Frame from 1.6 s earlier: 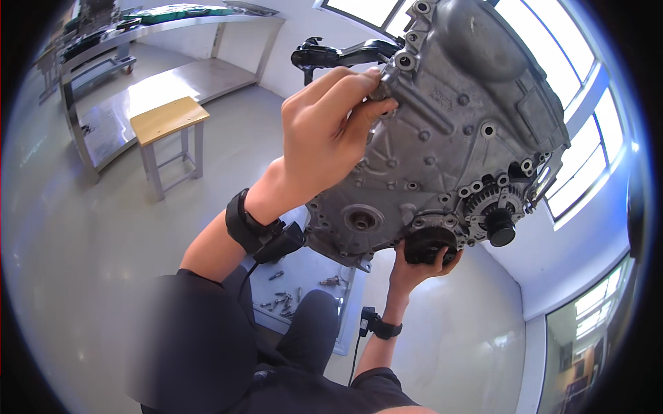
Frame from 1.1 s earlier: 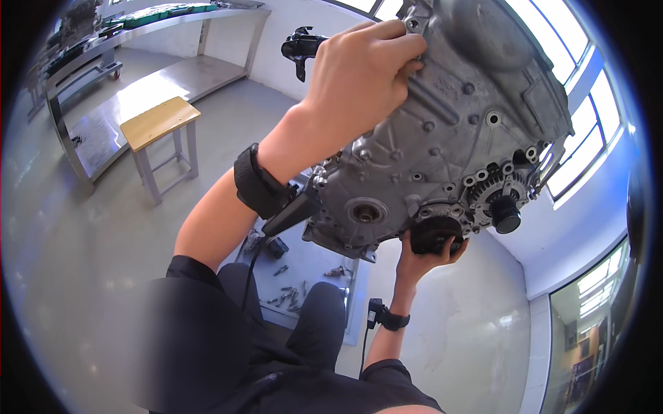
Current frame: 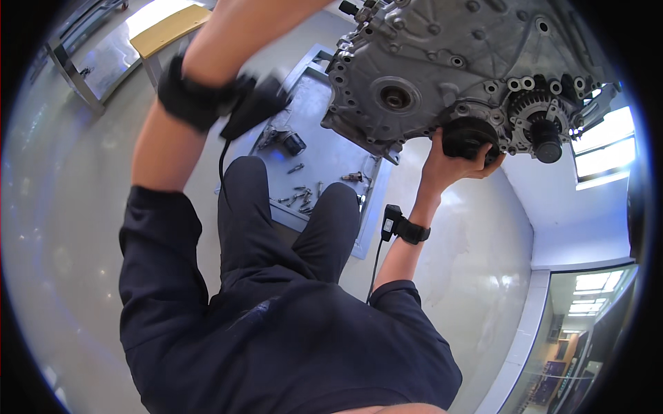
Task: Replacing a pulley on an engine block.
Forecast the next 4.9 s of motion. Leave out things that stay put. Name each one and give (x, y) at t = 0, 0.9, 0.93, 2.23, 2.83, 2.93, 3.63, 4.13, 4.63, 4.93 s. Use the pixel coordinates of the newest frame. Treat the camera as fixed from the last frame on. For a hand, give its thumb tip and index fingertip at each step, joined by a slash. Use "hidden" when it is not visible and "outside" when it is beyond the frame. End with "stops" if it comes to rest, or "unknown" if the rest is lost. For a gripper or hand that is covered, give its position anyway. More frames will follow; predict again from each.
silver hex bolt: hidden (329, 80) (330, 79) (331, 74) (333, 113) (335, 110) (345, 101) stops

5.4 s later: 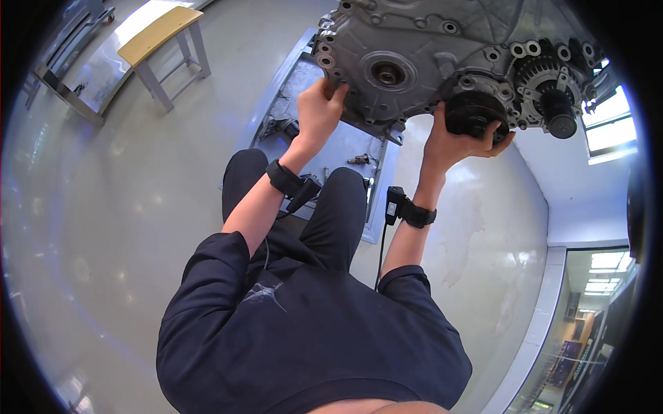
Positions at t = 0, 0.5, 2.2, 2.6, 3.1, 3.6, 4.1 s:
left hand: (347, 87)/(341, 95) (351, 87)/(350, 103) (292, 183)/(291, 183) (289, 183)/(286, 180) (297, 171)/(295, 167) (298, 189)/(302, 181) (308, 197)/(311, 191)
right hand: (439, 102)/(500, 124) (439, 104)/(500, 125) (438, 104)/(506, 124) (419, 112)/(480, 115) (444, 106)/(491, 106) (425, 112)/(481, 115) (427, 111)/(482, 114)

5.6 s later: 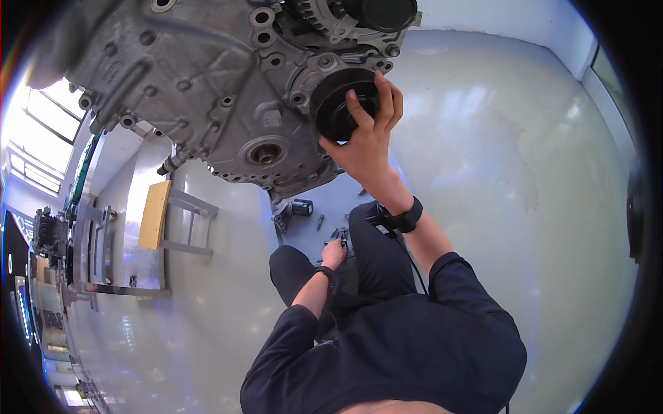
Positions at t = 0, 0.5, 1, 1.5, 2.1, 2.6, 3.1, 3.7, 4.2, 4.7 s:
steel flange bolt: hidden hidden hidden hidden hidden hidden hidden (332, 247) (312, 210) (307, 148)
left hand: (343, 246)/(341, 243) (343, 247)/(341, 245) (342, 247)/(340, 244) (345, 247)/(340, 242) (345, 247)/(340, 246) (342, 248)/(337, 248) (341, 248)/(335, 249) (338, 248)/(332, 249) (323, 208)/(317, 210) (295, 141)/(303, 135)
right hand: (328, 131)/(340, 94) (329, 132)/(338, 97) (329, 129)/(338, 95) (325, 127)/(336, 92) (326, 126)/(337, 91) (322, 129)/(325, 94) (320, 128)/(323, 95) (319, 127)/(324, 93) (326, 123)/(335, 89) (324, 121)/(335, 87)

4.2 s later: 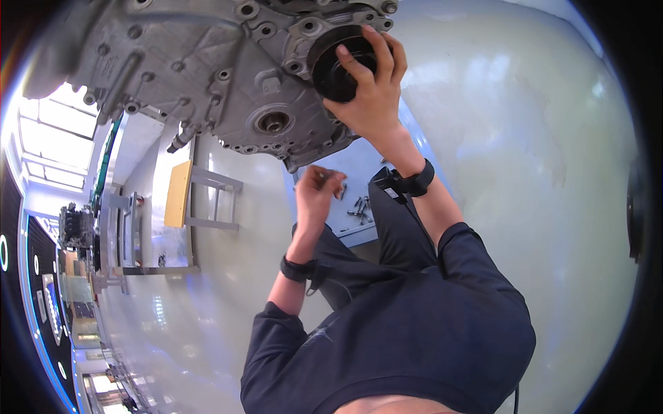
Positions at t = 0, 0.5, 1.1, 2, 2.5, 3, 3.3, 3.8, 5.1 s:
steel flange bolt: (326, 178) (306, 113) (302, 39) (310, 28) (312, 27) (336, 157) (341, 191) hidden hidden
slim steel bolt: hidden hidden hidden hidden hidden hidden hidden (387, 196) (402, 201)
left hand: (338, 175)/(332, 178) (292, 107)/(302, 101) (302, 42)/(301, 43) (306, 39)/(312, 28) (310, 35)/(312, 25) (333, 105)/(328, 99) (338, 188)/(338, 189) (345, 209)/(343, 209) (391, 211)/(400, 198)
right hand: (331, 88)/(332, 51) (329, 86)/(331, 49) (328, 86)/(329, 52) (325, 88)/(325, 56) (330, 86)/(327, 54) (340, 65)/(349, 36) (346, 73)/(347, 31) (348, 75)/(354, 31) (347, 73)/(357, 26)

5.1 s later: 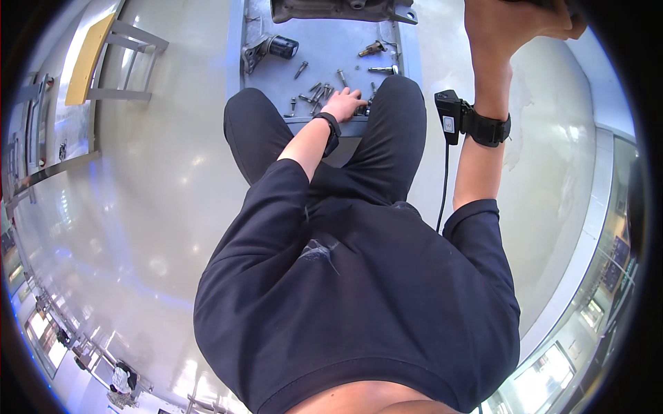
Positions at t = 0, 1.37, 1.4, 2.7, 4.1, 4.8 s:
slim steel bolt: (365, 105) (265, 72) (266, 72) hidden hidden hidden
left hand: (349, 110)/(364, 102) (267, 72)/(263, 65) (267, 72)/(264, 64) unknown

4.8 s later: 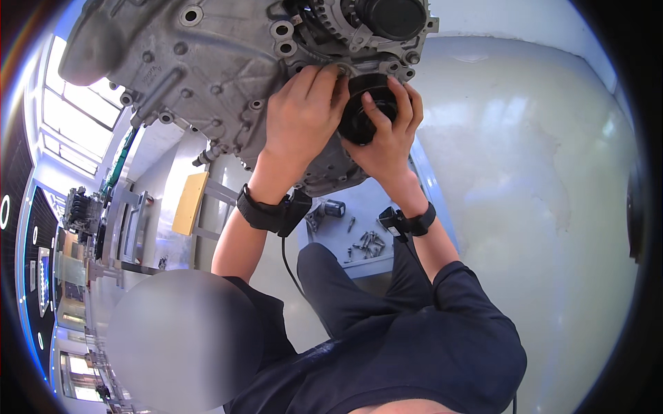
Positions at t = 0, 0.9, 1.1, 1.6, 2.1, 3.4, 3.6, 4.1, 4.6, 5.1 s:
silver flange bolt: hidden hidden hidden hidden hidden hidden hidden hidden (345, 171) (322, 143)
left hand: (340, 81)/(338, 73) (381, 215)/(380, 207) (363, 234)/(364, 231) (357, 248)/(359, 247) (372, 242)/(370, 240) (341, 187)/(337, 178) (341, 189)/(337, 180) (347, 189)/(341, 178) (345, 181)/(337, 171) (329, 153)/(313, 139)
right hand: (351, 129)/(358, 98) (359, 123)/(373, 89) (350, 110)/(367, 71) (367, 111)/(376, 71) (367, 108)/(378, 71) unknown

